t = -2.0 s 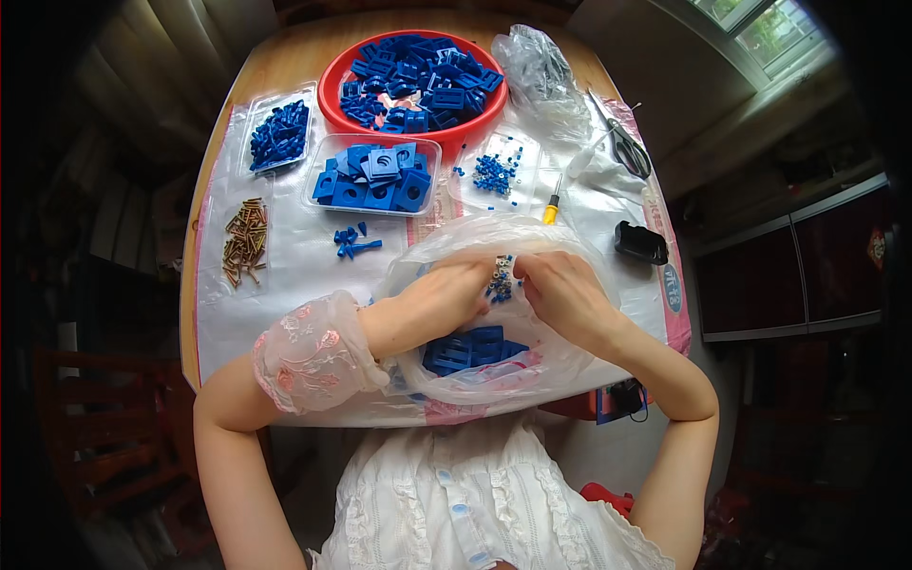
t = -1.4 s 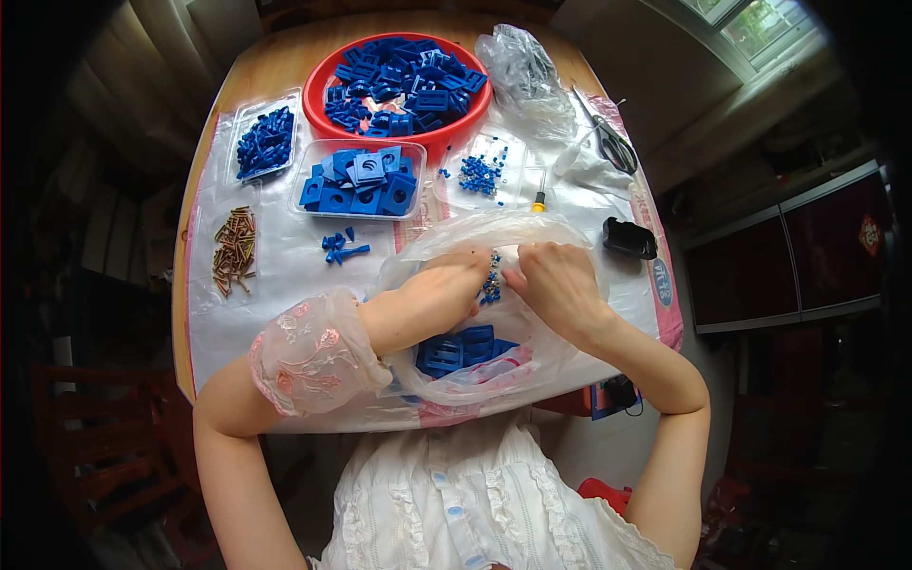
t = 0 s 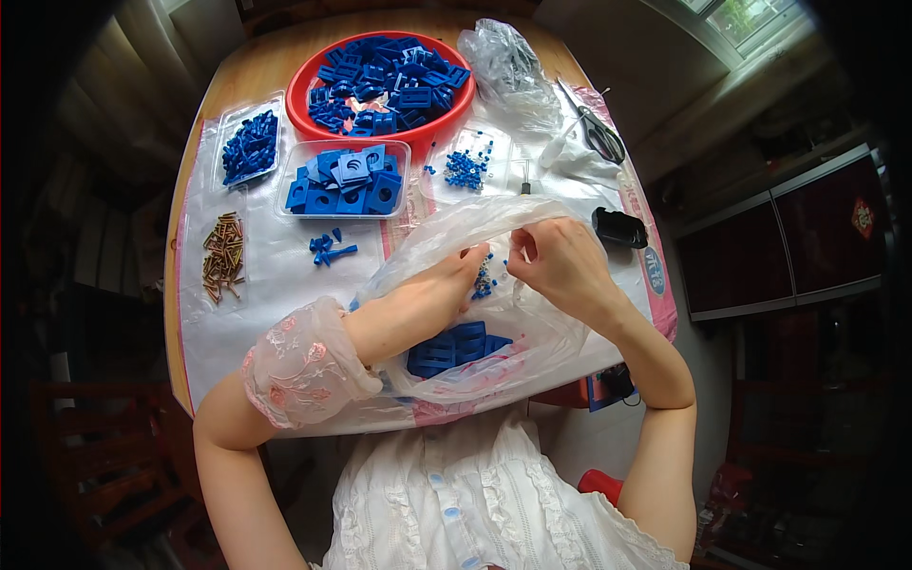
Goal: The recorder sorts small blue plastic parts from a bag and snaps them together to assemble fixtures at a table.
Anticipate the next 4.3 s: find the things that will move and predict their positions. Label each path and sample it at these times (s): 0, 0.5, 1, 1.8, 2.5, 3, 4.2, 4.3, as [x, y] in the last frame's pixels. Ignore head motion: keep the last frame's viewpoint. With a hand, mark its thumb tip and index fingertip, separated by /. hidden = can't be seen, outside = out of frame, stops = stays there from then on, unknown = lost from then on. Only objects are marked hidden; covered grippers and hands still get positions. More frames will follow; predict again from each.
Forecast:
left hand: [458, 295]/[484, 247] [464, 299]/[476, 268] [476, 305]/[469, 274] [471, 303]/[477, 262] [467, 300]/[481, 258] [470, 300]/[481, 249] [465, 294]/[479, 256] [464, 294]/[478, 255]
right hand: [513, 253]/[525, 248] [521, 302]/[511, 290] [516, 302]/[519, 298] [527, 285]/[520, 278] [507, 275]/[498, 257] [508, 264]/[501, 258] [499, 285]/[497, 255] [498, 290]/[497, 254]

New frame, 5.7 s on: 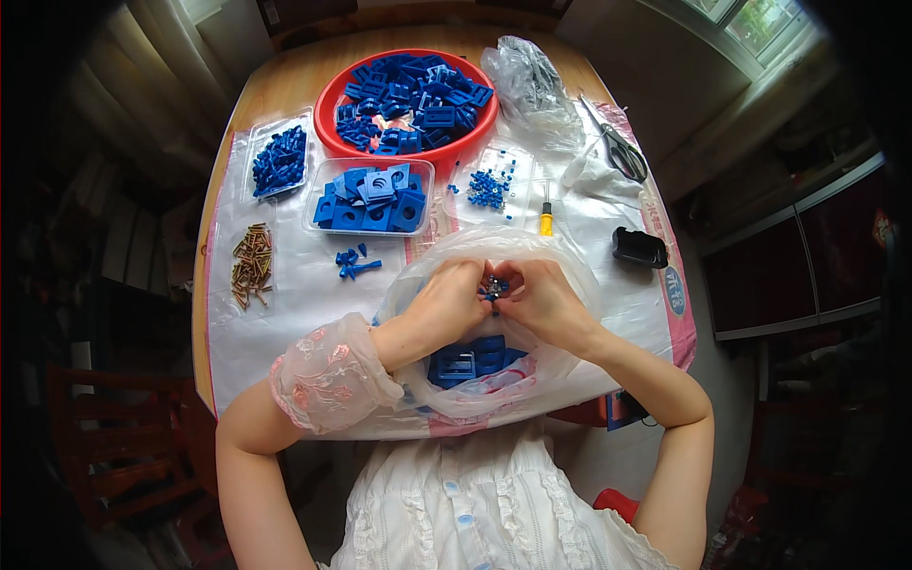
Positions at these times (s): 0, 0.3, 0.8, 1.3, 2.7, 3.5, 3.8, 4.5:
handful of tiny blue caps and metal nuts: [493, 288] [489, 288] [487, 290] [484, 301] [485, 171] [489, 184] hidden hidden
left hand: [482, 300]/[487, 275] [484, 299]/[484, 275] [490, 307]/[488, 280] [491, 320]/[490, 292] [483, 187]/[486, 173] [482, 177]/[494, 153] [484, 161]/[494, 144] [460, 327]/[471, 321]
right hand: [497, 300]/[491, 277] [499, 299]/[490, 279] [498, 300]/[494, 281] [499, 307]/[490, 291] [493, 181]/[487, 168] [514, 159]/[505, 150] [545, 211]/[540, 205] [516, 334]/[518, 328]

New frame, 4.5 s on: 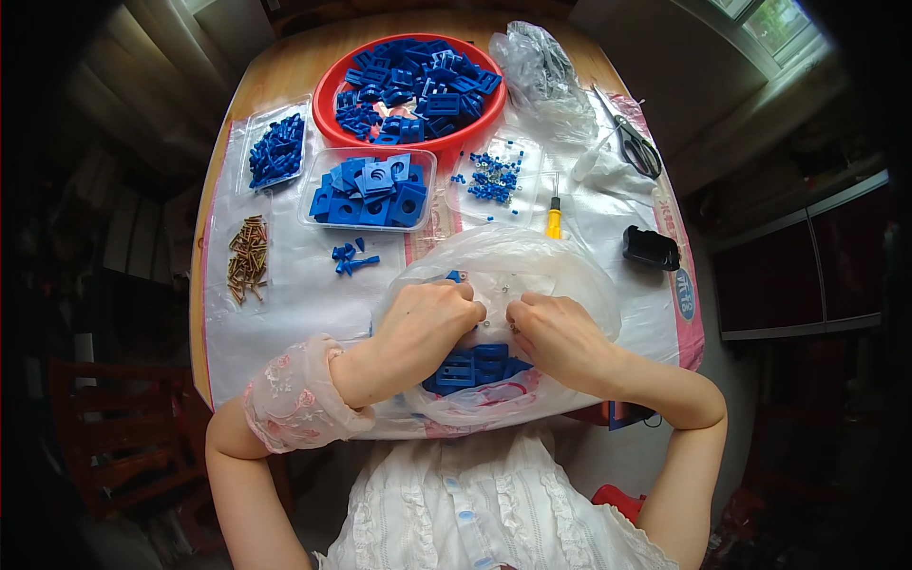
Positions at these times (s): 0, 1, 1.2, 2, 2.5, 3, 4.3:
pinch of tiny blue caps and metal nuts: hidden hidden [525, 315] [492, 171] hidden hidden hidden
left hand: [461, 327]/[473, 320] [466, 335]/[474, 325] [467, 335]/[473, 326] [485, 174]/[496, 163] [460, 307]/[471, 297] [456, 291]/[460, 287] [477, 328]/[480, 322]
right hand: [519, 335]/[522, 329] [522, 339]/[521, 321] [526, 322]/[526, 312] [500, 174]/[506, 166] [541, 288]/[534, 282] [526, 285]/[520, 277] [523, 299]/[516, 288]

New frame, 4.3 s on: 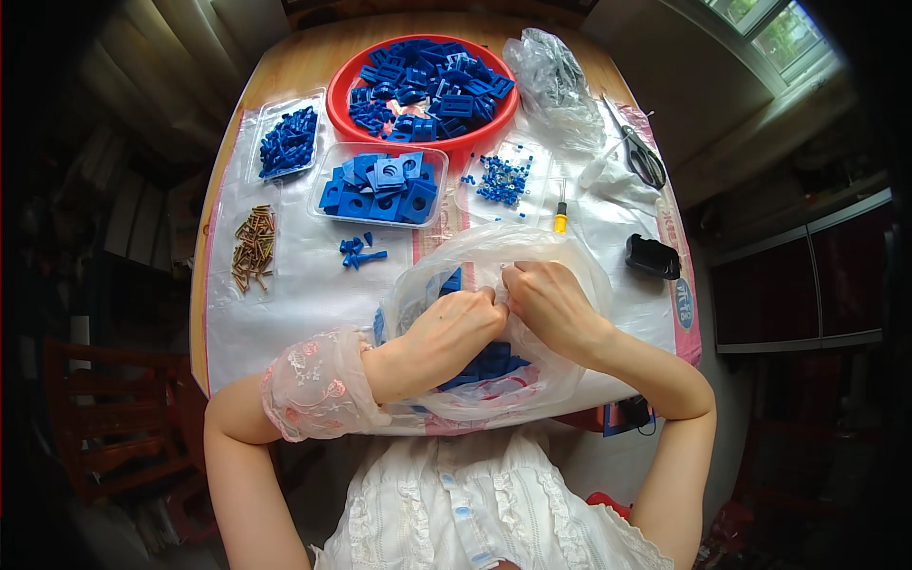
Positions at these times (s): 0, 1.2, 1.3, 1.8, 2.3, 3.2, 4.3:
translucent white plastic bag: [496, 325] [496, 325] [496, 325] [504, 325] [498, 322] [507, 327] [474, 320]
left hand: [480, 327]/[483, 321] [493, 159]/[495, 150] [499, 179]/[503, 168] [482, 289]/[491, 273] [470, 269]/[489, 256] [505, 223]/[502, 219] [412, 363]/[396, 347]
right hand: [525, 300]/[519, 290] [547, 166]/[539, 161] [555, 233]/[547, 221] [535, 354]/[536, 352] [533, 365]/[528, 358] [517, 185]/[515, 180] [435, 307]/[430, 301]

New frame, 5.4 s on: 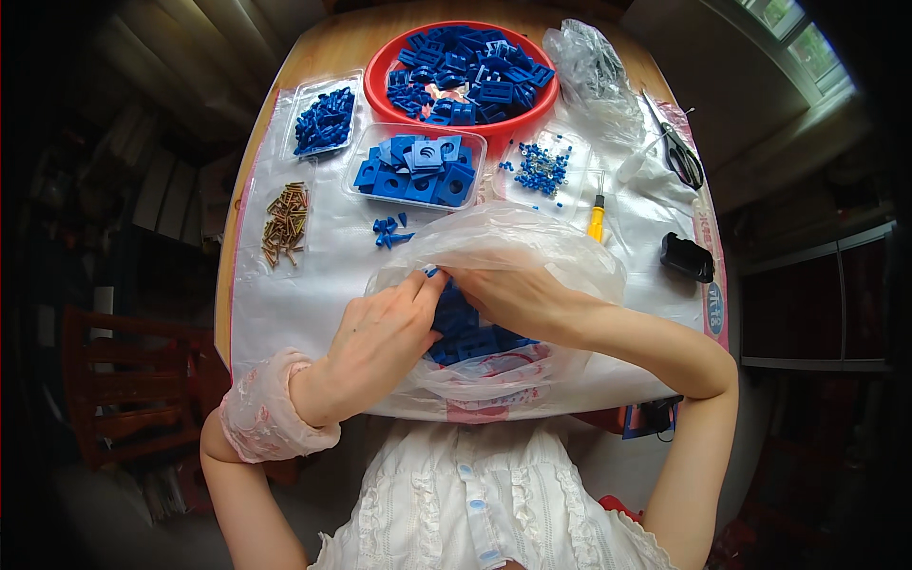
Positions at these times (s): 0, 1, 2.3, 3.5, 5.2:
translucent white plastic bag: [493, 308] [502, 309] [474, 309] stops
handful of blue plastic pegs: [432, 272] [445, 287] [427, 284] [441, 267] [332, 110]
left hand: [431, 339]/[441, 276] [416, 336]/[441, 299] [397, 304]/[405, 282] [433, 283]/[438, 259] [312, 124]/[332, 120]
right hand: [475, 298]/[452, 273] [502, 321]/[496, 302] [465, 318]/[451, 282] [450, 291]/[442, 256] [318, 118]/[315, 114]

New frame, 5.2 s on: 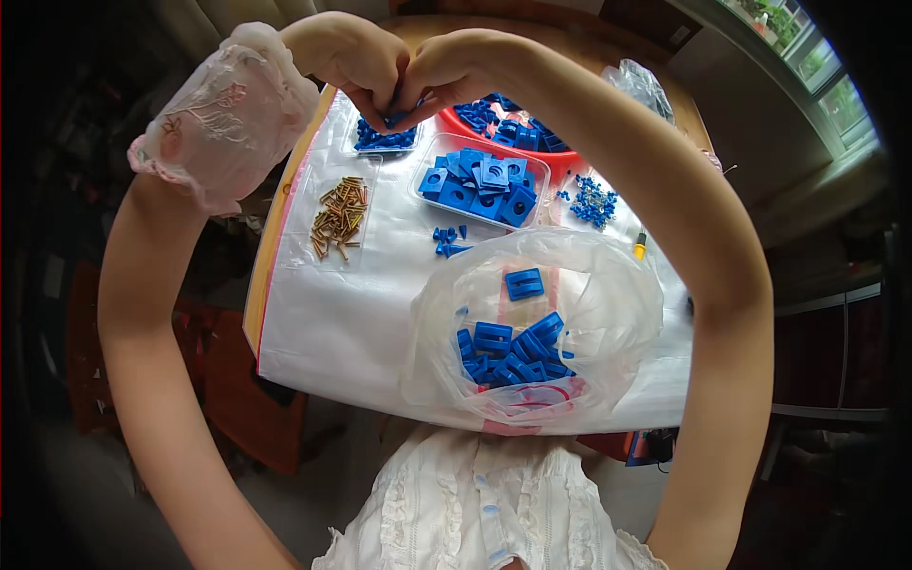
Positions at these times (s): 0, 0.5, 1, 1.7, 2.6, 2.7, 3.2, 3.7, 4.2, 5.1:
translucent white plastic bag: [530, 331] [530, 331] [530, 331] [515, 328] [528, 339] [534, 331] [524, 330] [521, 329] [524, 360] [541, 371]
small blue plastic peg: [462, 312] [462, 312] [462, 312] hidden [408, 216] hidden hidden hidden hidden hidden
pile of blue plastic blocks: [513, 356] [513, 356] [513, 356] [513, 356] [513, 356] [513, 356] [513, 356] [513, 356] [486, 380] [519, 376]
left hand: [375, 128]/[393, 127] [364, 118]/[379, 114] [374, 162]/[377, 146] [440, 322]/[436, 277] [439, 326]/[453, 298] [442, 332]/[458, 303] [463, 352]/[461, 317] [458, 398]/[471, 369] [440, 422]/[432, 430] [451, 426]/[446, 427]
right hand: [381, 123]/[375, 119] [387, 110]/[379, 107] [440, 124]/[431, 128] [463, 325]/[473, 317] [429, 215]/[441, 204] [407, 161]/[418, 154] [383, 109]/[390, 104] [496, 344]/[499, 334] [534, 400]/[517, 368] [596, 412]/[604, 376]

